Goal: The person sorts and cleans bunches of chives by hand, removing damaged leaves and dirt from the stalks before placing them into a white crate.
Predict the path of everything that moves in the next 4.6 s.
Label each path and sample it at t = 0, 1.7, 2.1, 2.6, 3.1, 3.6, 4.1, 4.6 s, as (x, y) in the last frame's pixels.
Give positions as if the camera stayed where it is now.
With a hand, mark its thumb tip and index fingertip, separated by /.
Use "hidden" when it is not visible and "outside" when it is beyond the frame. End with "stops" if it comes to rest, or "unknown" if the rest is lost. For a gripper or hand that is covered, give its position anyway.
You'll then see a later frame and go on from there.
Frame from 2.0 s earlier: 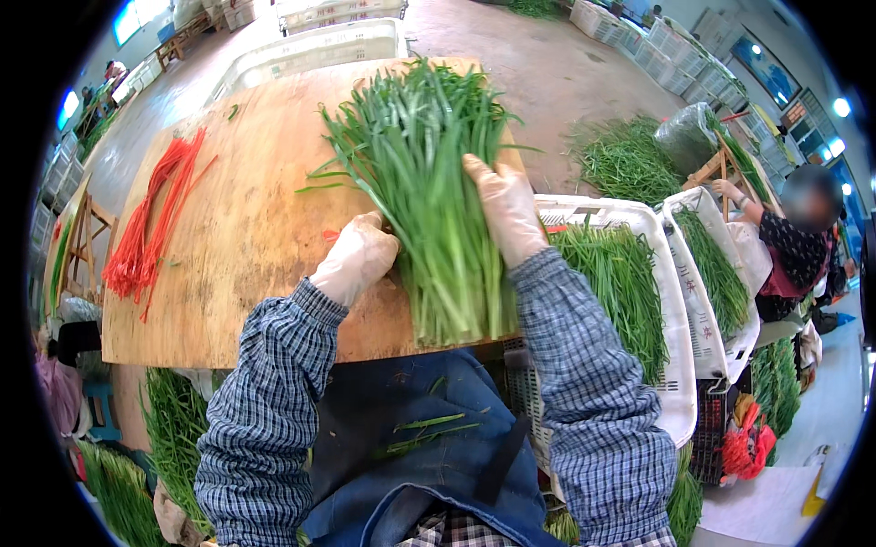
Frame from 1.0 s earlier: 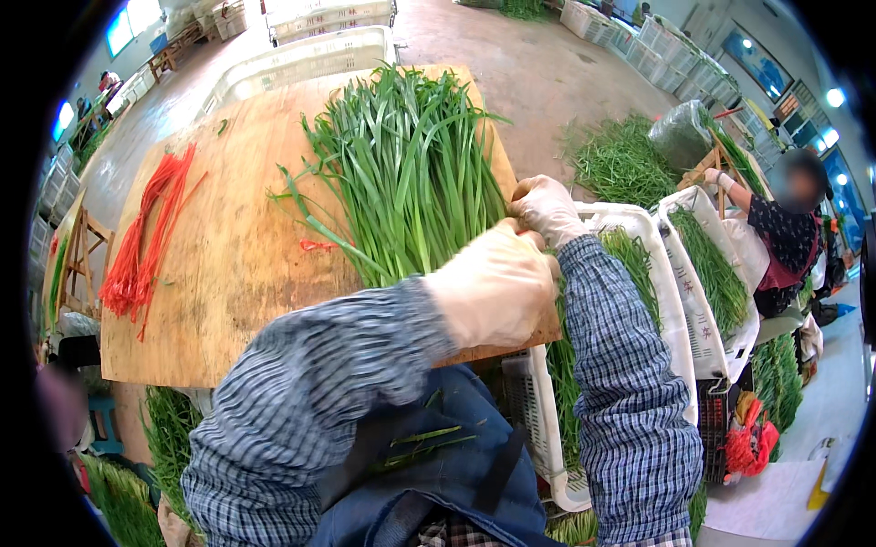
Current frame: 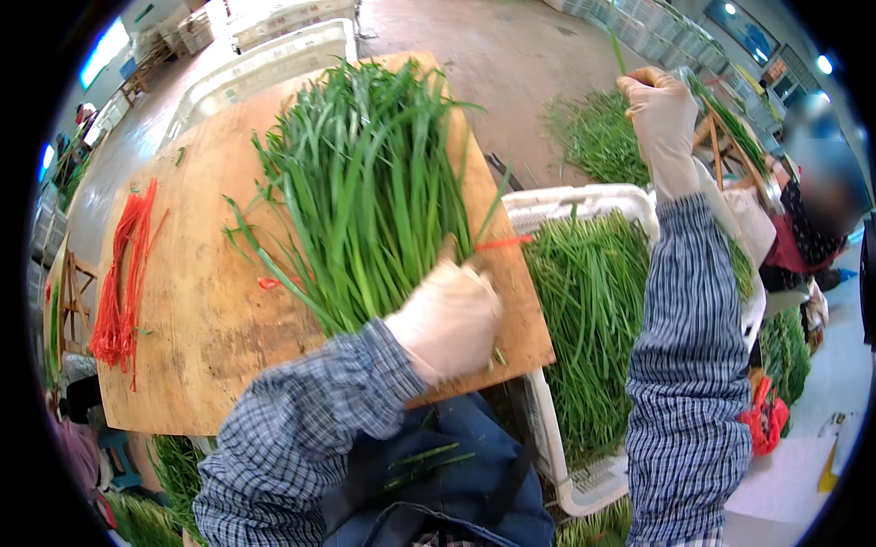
few loose chive leaves: (619, 57) (667, 232) (706, 193) hidden hidden hidden hidden hidden
left hand: (474, 339)/(475, 301) (307, 456)/(310, 453) (299, 447)/(297, 454) (293, 453)/(291, 453) (295, 465)/(278, 447) (296, 468)/(274, 446) (287, 449)/(284, 452) (308, 436)/(311, 445)
right hand: (626, 79)/(624, 80) (675, 205)/(674, 207) (713, 161)/(718, 162) (571, 228)/(591, 223) (537, 230)/(567, 217) (605, 233)/(609, 217) (550, 259)/(554, 233) (558, 257)/(562, 248)

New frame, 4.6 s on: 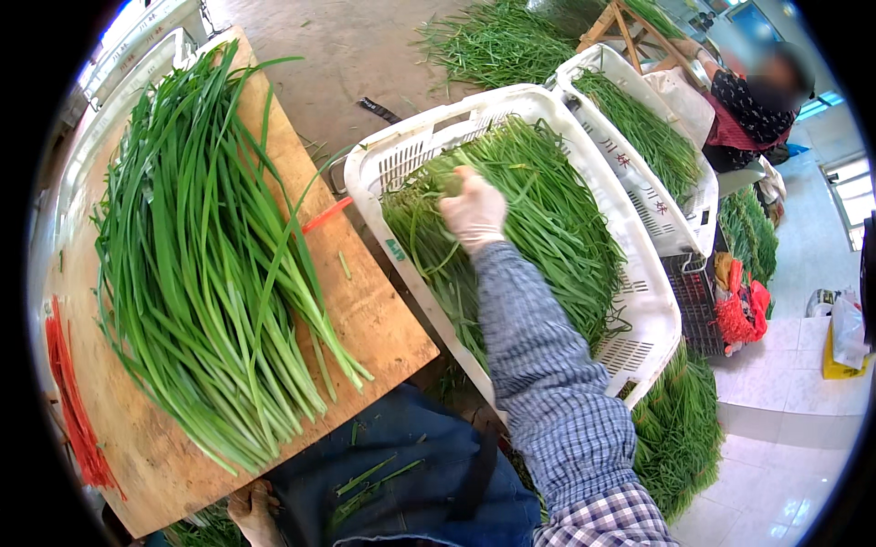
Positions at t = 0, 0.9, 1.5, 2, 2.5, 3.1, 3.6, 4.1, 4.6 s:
handful of long chives: (500, 232) (528, 294) (640, 361) hidden (191, 523) (223, 526) hidden hidden hidden
left hand: (256, 481)/(265, 488) (477, 291)/(515, 238) (446, 264)/(468, 239) (450, 501)/(470, 455) outside outside unknown
right hand: (455, 193)/(459, 181) (513, 310)/(516, 279) (685, 333)/(684, 287) unknown

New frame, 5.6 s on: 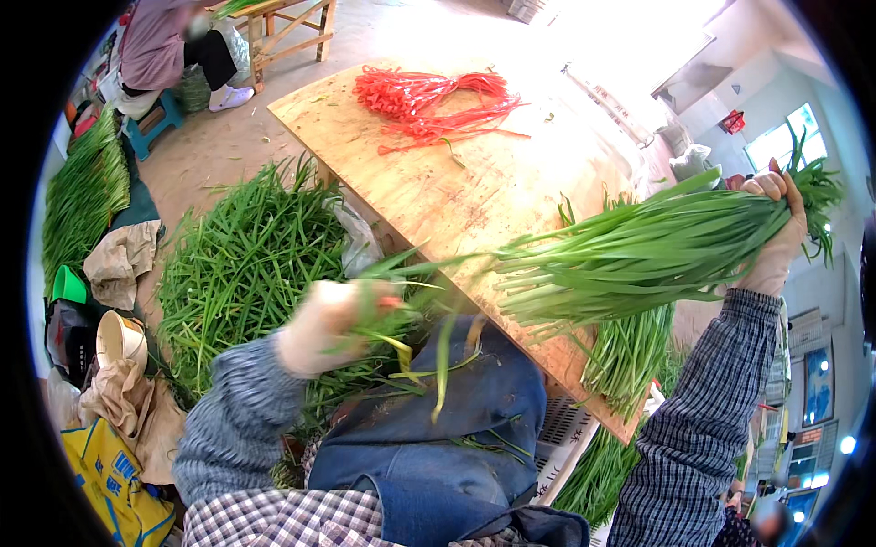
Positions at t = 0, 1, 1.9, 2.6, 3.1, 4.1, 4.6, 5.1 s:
handful of long chives: (657, 249) (635, 324) (623, 342) (621, 344) (629, 345) (587, 296) (586, 264) (580, 255)
left hand: (377, 311)/(388, 295) (299, 292)/(297, 292) (287, 294)/(292, 291) (315, 351)/(326, 339) (451, 405)/(454, 387) (296, 327)/(301, 306) (442, 326)/(485, 318) (450, 296)/(475, 281)
right hand: (781, 175)/(769, 159) (829, 274)/(828, 251) (819, 281)/(816, 257) (810, 287)/(804, 272) (806, 280)/(796, 285) (726, 196)/(719, 191) (710, 195)/(695, 185) (694, 184)/(692, 186)

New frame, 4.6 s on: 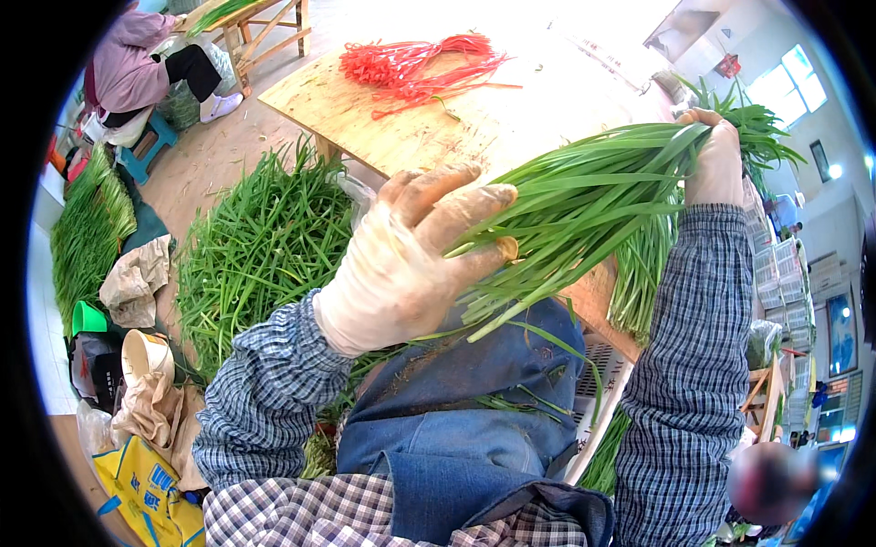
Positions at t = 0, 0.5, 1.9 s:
handful of long chives: (595, 198) (588, 189) (551, 218)
left hand: (455, 262)/(496, 244) (461, 235)/(483, 216) (335, 264)/(352, 253)
right hand: (708, 116)/(691, 108) (690, 107)/(688, 109) (640, 153)/(640, 155)

